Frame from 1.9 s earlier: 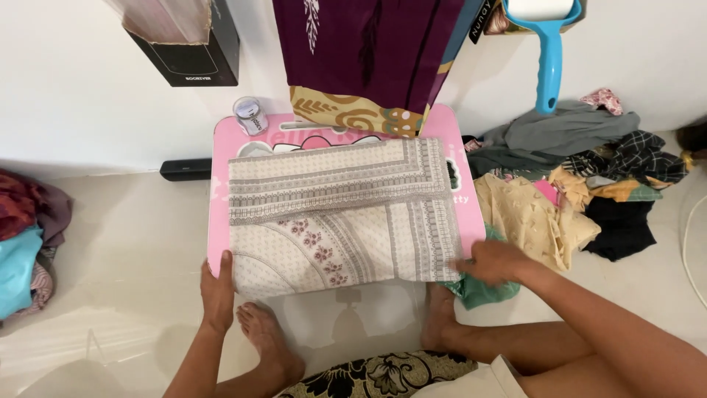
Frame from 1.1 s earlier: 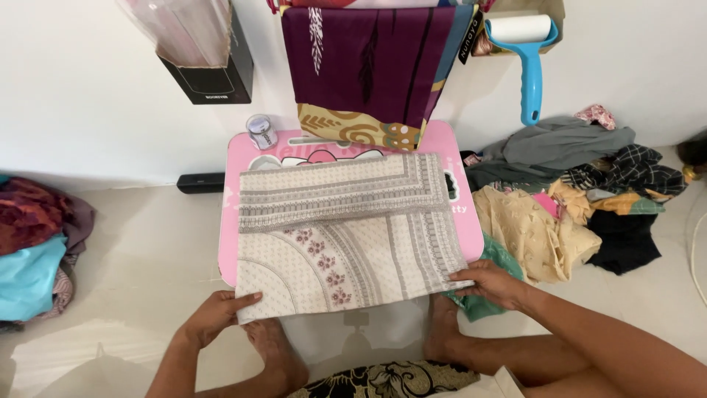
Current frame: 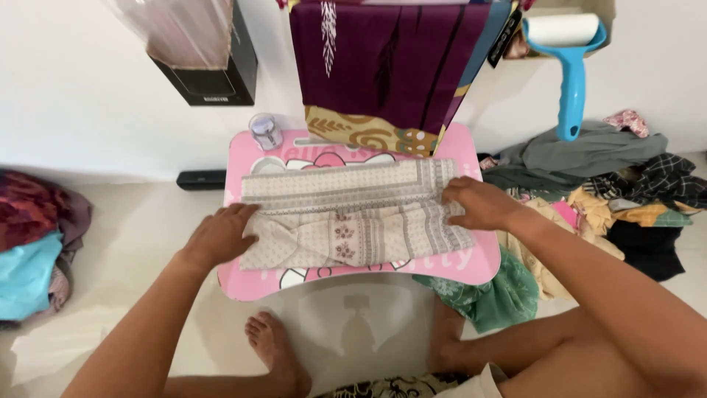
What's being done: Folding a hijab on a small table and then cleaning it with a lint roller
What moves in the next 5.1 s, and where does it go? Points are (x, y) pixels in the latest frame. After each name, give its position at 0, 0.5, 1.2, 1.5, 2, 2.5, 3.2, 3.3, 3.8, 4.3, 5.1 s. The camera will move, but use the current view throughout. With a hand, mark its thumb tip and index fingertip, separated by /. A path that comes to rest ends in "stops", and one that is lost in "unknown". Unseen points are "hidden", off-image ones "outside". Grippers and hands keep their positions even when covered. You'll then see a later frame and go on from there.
cream and grey patterned hijab: (353, 216) (353, 211) (357, 214) (358, 215) (359, 213) (356, 213) (358, 214) (359, 213) (361, 213) (357, 211) (353, 201)
left hand: (251, 236)/(254, 206) (252, 222)/(255, 210) (261, 234)/(262, 217) (256, 228)/(257, 216) (231, 231)/(240, 219) (261, 241)/(275, 210) (265, 221)/(268, 210) (258, 221)/(261, 212) (263, 229)/(269, 221) (239, 225)/(236, 220) (227, 222)/(214, 216)
right hand: (450, 221)/(447, 204) (439, 213)/(437, 201) (455, 210)/(453, 209) (458, 211)/(455, 209) (469, 209)/(466, 207) (465, 213)/(461, 212) (466, 209)/(462, 210) (472, 209)/(470, 208) (472, 209)/(464, 208) (481, 211)/(474, 210) (491, 188)/(485, 181)

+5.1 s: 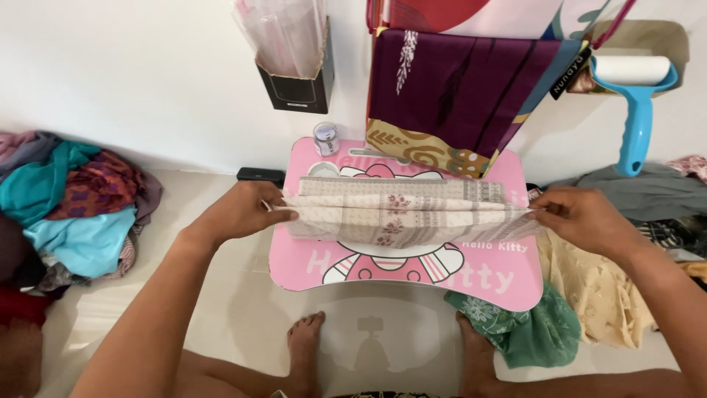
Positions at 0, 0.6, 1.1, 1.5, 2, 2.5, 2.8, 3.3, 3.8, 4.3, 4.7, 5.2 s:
left hand: (291, 218)/(278, 211) (278, 205)/(281, 202) (309, 215)/(315, 197) (341, 227)/(348, 207) (339, 223)/(346, 208) (342, 226)/(350, 207) (342, 225)/(350, 207) (341, 224)/(348, 205) (342, 221)/(348, 202) (338, 221)/(341, 214) (337, 221)/(337, 217) (338, 223)/(337, 220)
right hand: (541, 218)/(534, 211) (547, 208)/(542, 203) (505, 229)/(499, 206) (378, 224)/(376, 219) (361, 215)/(361, 219) (356, 223)/(353, 214) (357, 214)/(354, 215) (356, 222)/(358, 218) (358, 216)/(356, 217) (353, 213)/(354, 216) (355, 216)/(357, 214) (359, 219)/(348, 212)

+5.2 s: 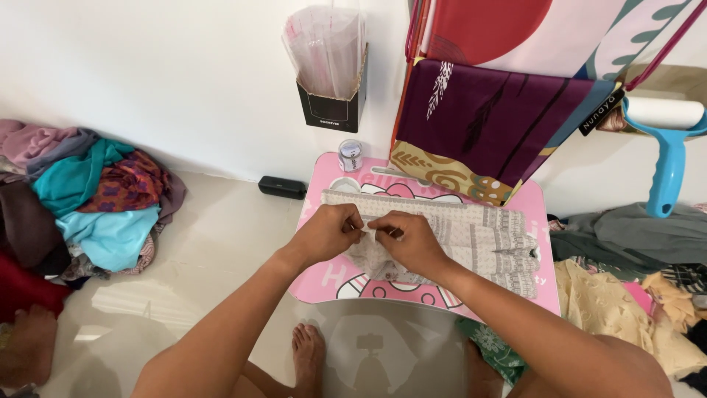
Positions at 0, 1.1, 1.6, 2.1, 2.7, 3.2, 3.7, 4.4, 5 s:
cream and grey patterned hijab: (433, 239) (433, 238) (432, 238) (424, 242) (415, 239) (414, 237) (414, 237) (419, 263) (415, 265)
left hand: (358, 236)/(357, 233) (338, 240)/(340, 235) (364, 243)/(369, 222) (336, 231)/(341, 219) (316, 227)/(316, 223) (315, 220)/(315, 213) (318, 214)/(319, 211) (299, 305)/(303, 304) (366, 242)/(353, 219)
right hand: (380, 234)/(369, 227) (375, 230)/(371, 232) (374, 230)/(369, 224) (449, 227)/(446, 217) (512, 255)/(511, 248) (508, 242)/(502, 215) (491, 237)/(491, 229) (548, 342)/(543, 339) (463, 256)/(468, 233)

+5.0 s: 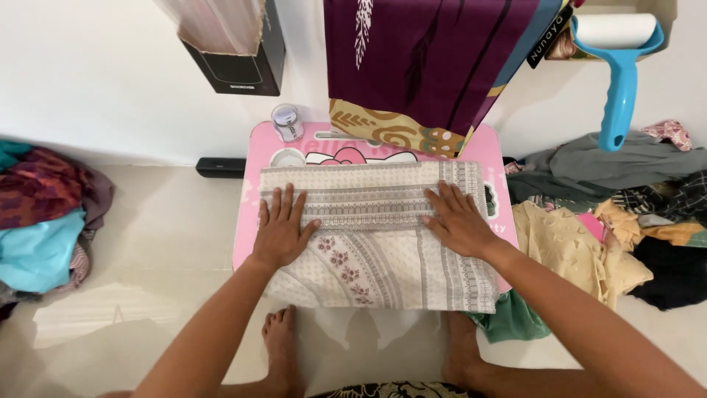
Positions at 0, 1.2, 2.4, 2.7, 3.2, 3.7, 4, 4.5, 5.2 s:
cream and grey patterned hijab: (376, 235) (376, 216) (381, 219) (381, 219) (380, 222) stops
left hand: (318, 219)/(303, 195) (322, 242)/(309, 210) (281, 288)/(285, 281) (271, 286)/(277, 277) (266, 288)/(273, 282) (263, 294)/(271, 285) (260, 297)/(266, 290) (268, 304)/(268, 292) (271, 289)/(256, 291)
right hand: (423, 219)/(428, 193) (438, 248)/(458, 219) (478, 277)/(475, 268) (496, 268)/(490, 264) (498, 262)/(488, 259) (494, 276)/(490, 269) (479, 291)/(485, 275) (495, 270)/(498, 268) (486, 288)/(486, 272)

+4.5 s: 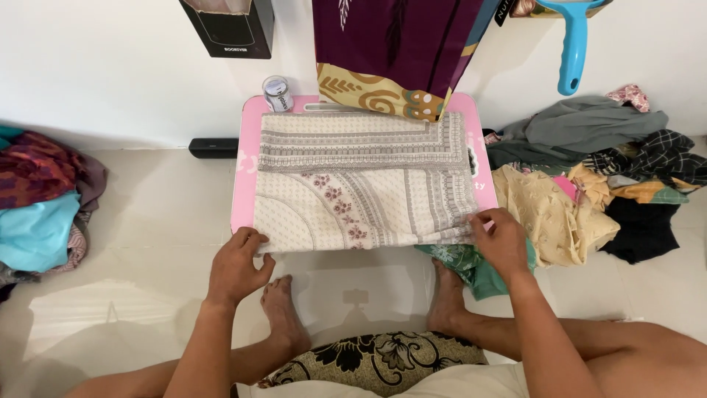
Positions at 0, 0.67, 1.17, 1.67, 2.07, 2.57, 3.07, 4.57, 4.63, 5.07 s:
cream and grey patterned hijab: (361, 180) (364, 180) (363, 181) (362, 168) (363, 140) (375, 221) (371, 183) (373, 193) (370, 193) (368, 186)
left hand: (266, 255)/(266, 244) (269, 245)/(254, 248) (268, 249)/(273, 246) (242, 217)/(250, 211) (88, 92)/(78, 68) (119, 112)/(120, 89) (195, 117)/(195, 113) (269, 147)/(265, 146) (270, 144)/(266, 144) (275, 126)/(272, 126)
right hand: (474, 220)/(477, 219) (466, 238)/(466, 223) (455, 248)/(455, 241) (477, 221)/(476, 216) (619, 123)/(626, 109) (628, 124)/(618, 98) (543, 118)/(541, 116) (463, 142)/(462, 139) (462, 141)/(461, 137) (464, 133)/(464, 129)

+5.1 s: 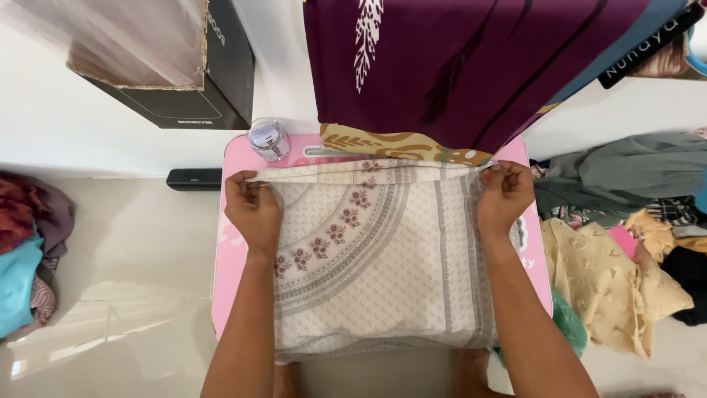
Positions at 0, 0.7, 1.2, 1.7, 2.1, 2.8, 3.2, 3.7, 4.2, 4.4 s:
cream and grey patterned hijab: (379, 256) (377, 288) (372, 298) (376, 289) (375, 263) (379, 265) (378, 276) (384, 270) stops
left hand: (256, 180)/(251, 181) (229, 272)/(217, 271) (230, 315)/(229, 307) (329, 265)/(312, 236) (340, 216)/(315, 187) (259, 268)/(287, 240) (251, 268)/(273, 248) (255, 290)/(277, 274) (323, 248)/(311, 218) (342, 238)/(324, 209)
right hand: (500, 180)/(501, 177) (516, 260)/(519, 254) (517, 290)/(512, 290) (438, 259)/(445, 233) (426, 211)/(438, 180) (479, 248)/(466, 230) (502, 231)/(491, 225) (508, 261)/(493, 251) (438, 227)/(436, 209) (386, 231)/(400, 199)

